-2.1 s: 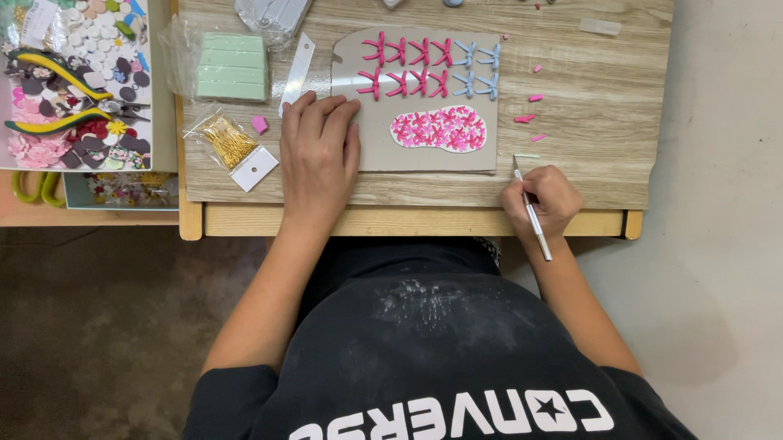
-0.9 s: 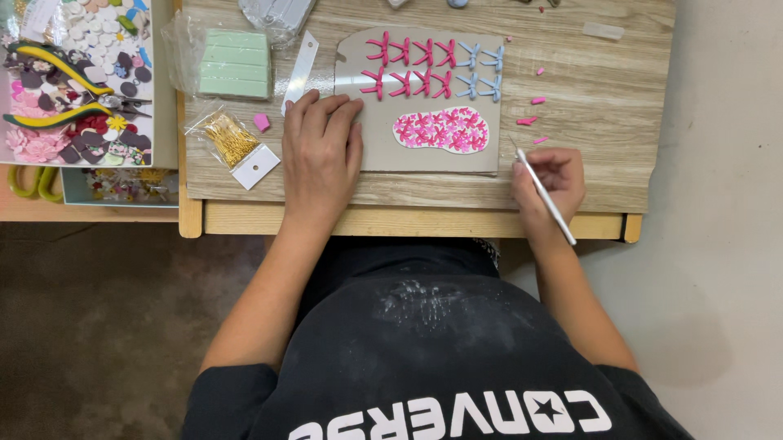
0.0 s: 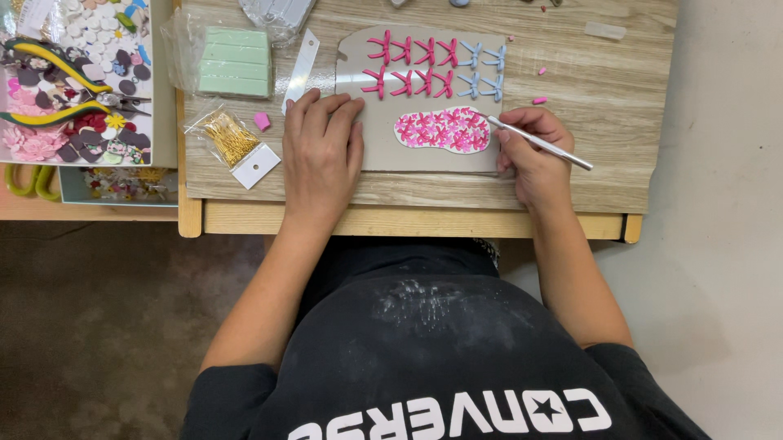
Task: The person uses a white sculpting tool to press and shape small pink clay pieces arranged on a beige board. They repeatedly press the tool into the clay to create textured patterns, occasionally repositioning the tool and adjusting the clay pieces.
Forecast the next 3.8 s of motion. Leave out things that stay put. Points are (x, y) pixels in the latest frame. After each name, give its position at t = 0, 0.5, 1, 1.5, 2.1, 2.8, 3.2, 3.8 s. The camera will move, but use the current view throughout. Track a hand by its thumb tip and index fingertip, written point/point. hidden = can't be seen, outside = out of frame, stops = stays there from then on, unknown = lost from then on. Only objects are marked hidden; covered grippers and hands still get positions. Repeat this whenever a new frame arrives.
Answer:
silver-white craft knife: (536, 141) (508, 180) (468, 194) (464, 193) (464, 192) (554, 204) (547, 216) (534, 215)
right hand: (498, 131)/(505, 120) (481, 155)/(498, 161) (460, 163)/(468, 178) (459, 162)/(463, 177) (459, 162)/(465, 181) (540, 171)/(553, 177) (527, 174)/(539, 191) (518, 177)/(527, 193)

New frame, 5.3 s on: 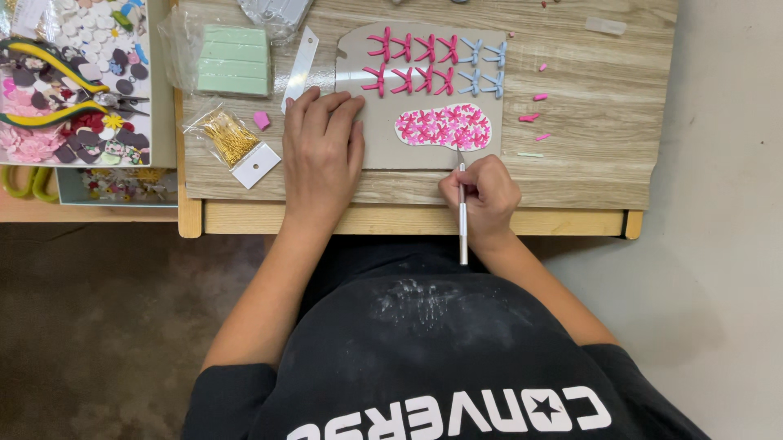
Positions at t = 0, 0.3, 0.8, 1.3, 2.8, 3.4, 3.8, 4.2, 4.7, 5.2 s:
silver-white craft knife: (462, 210) (458, 207) (455, 203) (448, 203) (536, 213) (540, 208) (537, 168) (546, 131) (488, 184) (491, 182)
right hand: (461, 171)/(463, 182) (460, 169)/(460, 181) (458, 166)/(458, 180) (458, 169)/(456, 184) (521, 177)/(527, 186) (522, 174)/(532, 178) (512, 147)/(523, 139) (507, 120)/(512, 111) (475, 151)/(473, 143) (482, 156)/(483, 153)

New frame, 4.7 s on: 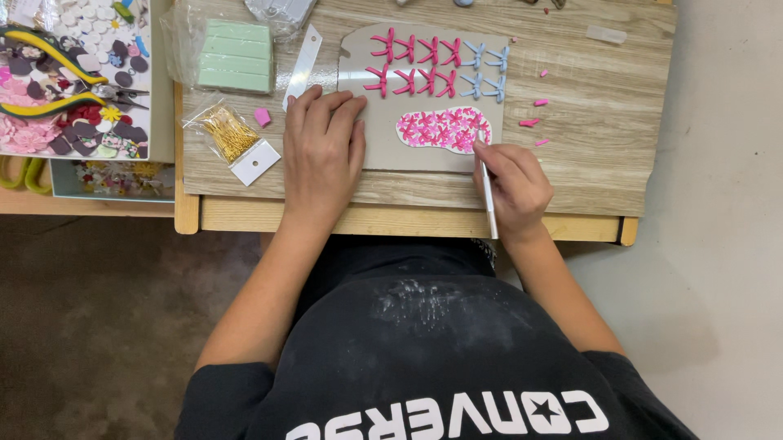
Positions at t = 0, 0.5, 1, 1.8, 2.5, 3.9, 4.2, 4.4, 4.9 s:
silver-white craft knife: (487, 187) (491, 184) (476, 190) (450, 180) (445, 179) (538, 216) (536, 215) (533, 215) (544, 212)
right hand: (475, 153)/(474, 145) (482, 159)/(483, 156) (468, 166)/(472, 163) (454, 159)/(448, 156) (451, 160)/(445, 156) (525, 182)/(532, 198) (524, 183)/(531, 197) (522, 184)/(529, 198) (525, 180)/(534, 188)

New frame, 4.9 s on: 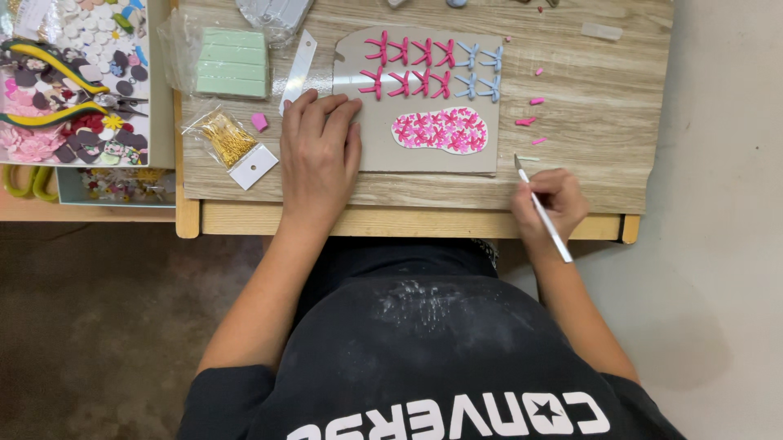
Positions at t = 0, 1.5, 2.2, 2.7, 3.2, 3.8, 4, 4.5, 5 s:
silver-white craft knife: (542, 213) (509, 49) (532, 60) (530, 62) (530, 61) (595, 105) (574, 160) (539, 217) (534, 217)
right hand: (522, 181)/(532, 189) (496, 68)/(499, 46) (508, 79)/(533, 57) (507, 80)/(530, 59) (506, 79)/(531, 60) (567, 91)/(594, 94) (544, 148)/(562, 137) (524, 185)/(531, 199) (519, 187)/(527, 200)

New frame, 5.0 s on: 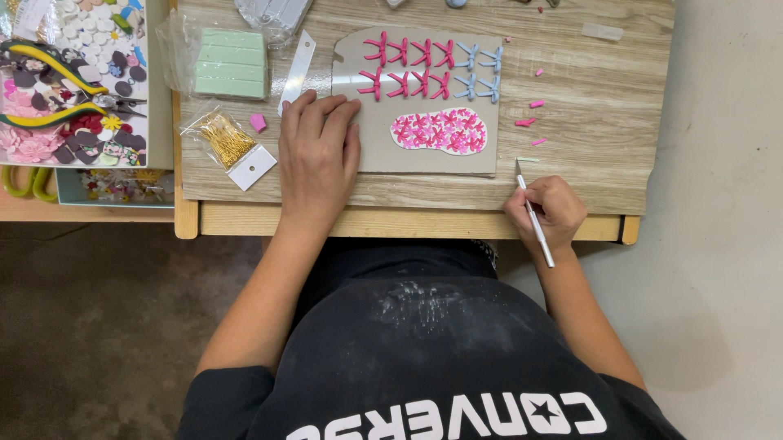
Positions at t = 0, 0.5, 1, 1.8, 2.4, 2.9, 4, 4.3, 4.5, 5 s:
silver-white craft knife: (533, 218) (532, 216) (540, 137) (529, 100) (527, 95) (526, 93) (563, 211) (534, 221) stops
right hand: (519, 188)/(526, 201) (517, 186)/(524, 196) (504, 124)/(501, 113) (494, 106)/(500, 98) (491, 105)/(499, 96) (490, 104)/(497, 97) (538, 175)/(558, 190) (519, 188)/(527, 204) stops

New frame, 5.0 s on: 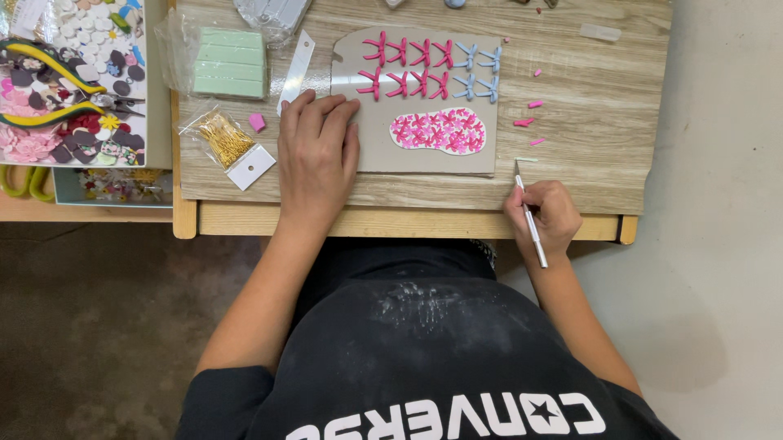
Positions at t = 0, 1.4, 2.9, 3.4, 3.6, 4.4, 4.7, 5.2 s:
silver-white craft knife: (530, 218) (544, 134) (479, 49) (474, 50) (464, 47) (581, 176) (554, 203) (537, 215)
right hand: (519, 187)/(524, 201) (513, 125)/(518, 113) (473, 69)/(462, 49) (470, 70)/(460, 53) (461, 69)/(451, 53) (563, 156)/(579, 156) (532, 175)/(554, 186) (521, 188)/(531, 201)

